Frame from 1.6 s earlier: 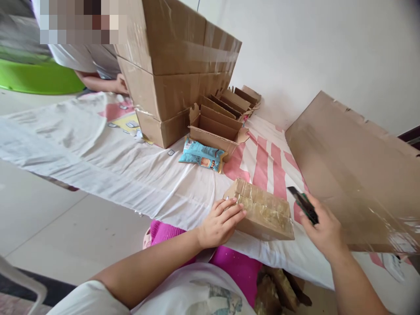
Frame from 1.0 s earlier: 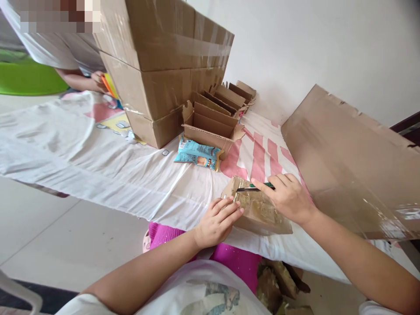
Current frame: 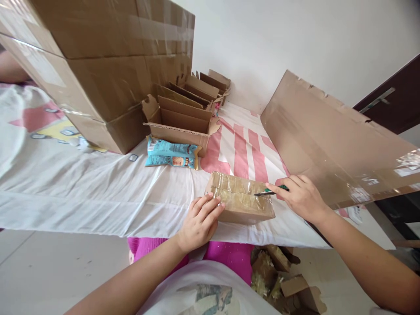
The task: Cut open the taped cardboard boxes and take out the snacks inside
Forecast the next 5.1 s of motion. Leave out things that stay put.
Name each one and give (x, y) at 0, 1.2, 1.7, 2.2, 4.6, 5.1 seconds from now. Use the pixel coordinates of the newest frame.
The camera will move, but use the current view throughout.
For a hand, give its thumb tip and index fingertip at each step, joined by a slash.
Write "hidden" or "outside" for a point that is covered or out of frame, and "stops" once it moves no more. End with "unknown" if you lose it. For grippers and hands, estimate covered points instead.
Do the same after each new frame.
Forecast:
small taped cardboard box: (240, 198) (242, 199) (242, 198) (242, 203) (241, 212) (244, 211)
green and black utility knife: (276, 190) (263, 186) (281, 190) (282, 200) hidden hidden
left hand: (214, 215)/(223, 206) (214, 215)/(225, 206) (214, 215)/(224, 207) (217, 214)/(212, 197) (205, 198)/(208, 193) (203, 201)/(206, 198)
right hand: (284, 187)/(267, 185) (270, 184)/(255, 181) (286, 188)/(273, 188) (284, 199)/(275, 193) unknown

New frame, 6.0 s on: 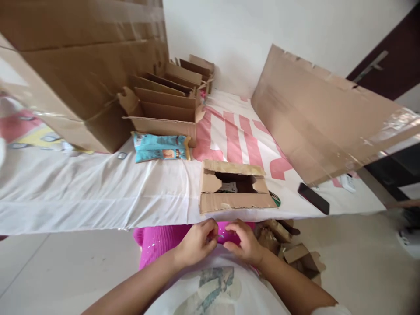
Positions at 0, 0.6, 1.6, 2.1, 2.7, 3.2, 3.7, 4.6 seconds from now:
green snack carton with white cap: (228, 187) (228, 187) (228, 187) (228, 187) (228, 187) (228, 187) (220, 187) (222, 195)
left hand: (211, 239)/(212, 238) (215, 235)/(215, 238) (221, 194)/(221, 186) (219, 193)/(216, 172) (206, 187)/(212, 188) (214, 214)/(210, 183) (203, 212)/(207, 187) (199, 207)/(209, 196)
right hand: (229, 240)/(228, 234) (305, 208)/(308, 214) (235, 197)/(231, 189) (250, 179)/(251, 162) (252, 186)/(254, 162) (250, 199)/(250, 163) (235, 190)/(228, 178) (230, 203)/(226, 188)

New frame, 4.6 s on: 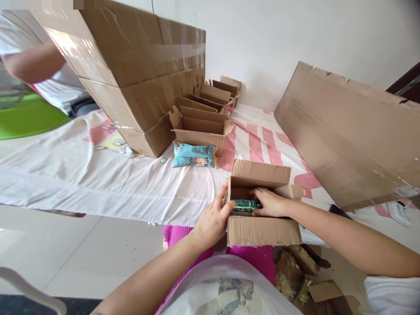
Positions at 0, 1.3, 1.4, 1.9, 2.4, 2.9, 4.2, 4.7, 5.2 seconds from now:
small taped cardboard box: (261, 204) (178, 169) (177, 174) (179, 168) stops
green snack carton with white cap: (245, 206) (258, 209) (257, 211) (261, 211) (259, 210) (257, 210) (202, 224) (159, 208) (157, 207)
left hand: (225, 214)/(234, 205) (146, 183)/(126, 173) (156, 197)/(151, 191) (240, 221)/(244, 197) (237, 219)/(243, 200) (239, 218)/(238, 200) (203, 222)/(201, 206) (163, 210)/(163, 199) (138, 206)/(123, 200)
right hand: (254, 215)/(249, 199) (261, 216)/(260, 205) (257, 219)/(257, 207) (255, 220)/(257, 206) (255, 218)/(261, 203) (254, 217)/(260, 202) (225, 219)/(220, 203) (207, 207)/(204, 199) (207, 207)/(204, 199)

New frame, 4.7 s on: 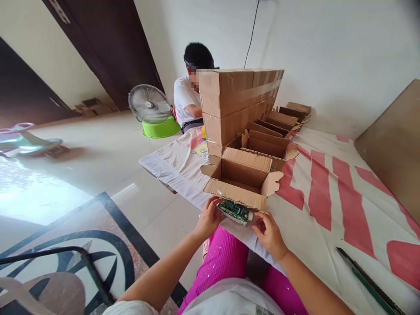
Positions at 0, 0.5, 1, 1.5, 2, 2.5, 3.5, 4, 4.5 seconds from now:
left hand: (221, 211)/(223, 202) (212, 201)/(209, 194) (223, 170)/(222, 168) (222, 172)/(223, 170) (233, 183)/(226, 177) (252, 193)/(248, 187) (238, 183)/(240, 186) (231, 179)/(234, 180) (211, 177)/(208, 174)
right hand: (255, 225)/(254, 216) (256, 225)/(254, 216) (256, 225)/(254, 217) (256, 227)/(252, 223) (262, 185)/(263, 175) (263, 188)/(261, 182) (261, 190)/(259, 184) (261, 193)/(258, 186) (271, 193)/(270, 186)

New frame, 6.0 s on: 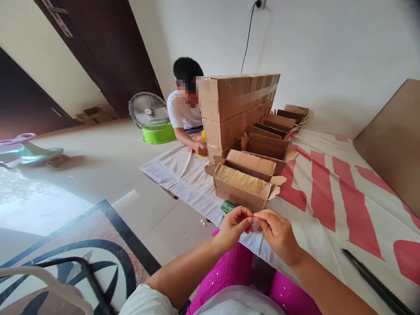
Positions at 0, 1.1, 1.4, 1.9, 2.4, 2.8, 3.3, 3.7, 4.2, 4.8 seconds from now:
small taped cardboard box: (244, 180) (248, 182) (248, 184) (246, 188) stops
left hand: (254, 218)/(251, 218) (242, 157)/(247, 154) (242, 162)/(247, 160) (231, 176)/(235, 177) (231, 177)/(234, 179) (233, 177)/(236, 180) (236, 176)/(237, 182) (233, 177)/(236, 180) (228, 179)/(229, 173) (224, 175)/(223, 169)
right hand: (260, 218)/(253, 218) (271, 238)/(269, 239) (272, 237)/(265, 239) (300, 210)/(292, 212) (253, 176)/(244, 173) (254, 181)/(250, 187) (268, 183)/(262, 190) (296, 180)/(297, 181) (296, 199)/(291, 197) (285, 220)/(281, 217)

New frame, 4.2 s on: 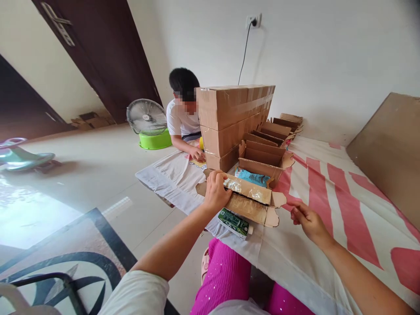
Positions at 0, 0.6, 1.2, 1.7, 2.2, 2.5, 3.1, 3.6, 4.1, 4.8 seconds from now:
small taped cardboard box: (244, 198) (244, 197) (247, 190) (247, 192) (247, 189) (244, 195) (245, 192) (243, 192) stops
left hand: (225, 187)/(226, 181) (222, 182)/(221, 177) (239, 175)/(240, 170) (241, 176)/(244, 178) (232, 174)/(242, 167) (235, 177)/(241, 174) (231, 173)/(237, 174) (229, 201)/(232, 197) stops
right hand: (293, 207)/(288, 205) (283, 228)/(279, 225) (277, 241)/(289, 251) (284, 232)/(281, 230) (286, 232)/(281, 228) (281, 233)/(279, 233) (280, 234)/(278, 233) (279, 232)/(277, 232) (260, 199)/(257, 198) (259, 196)/(257, 198)

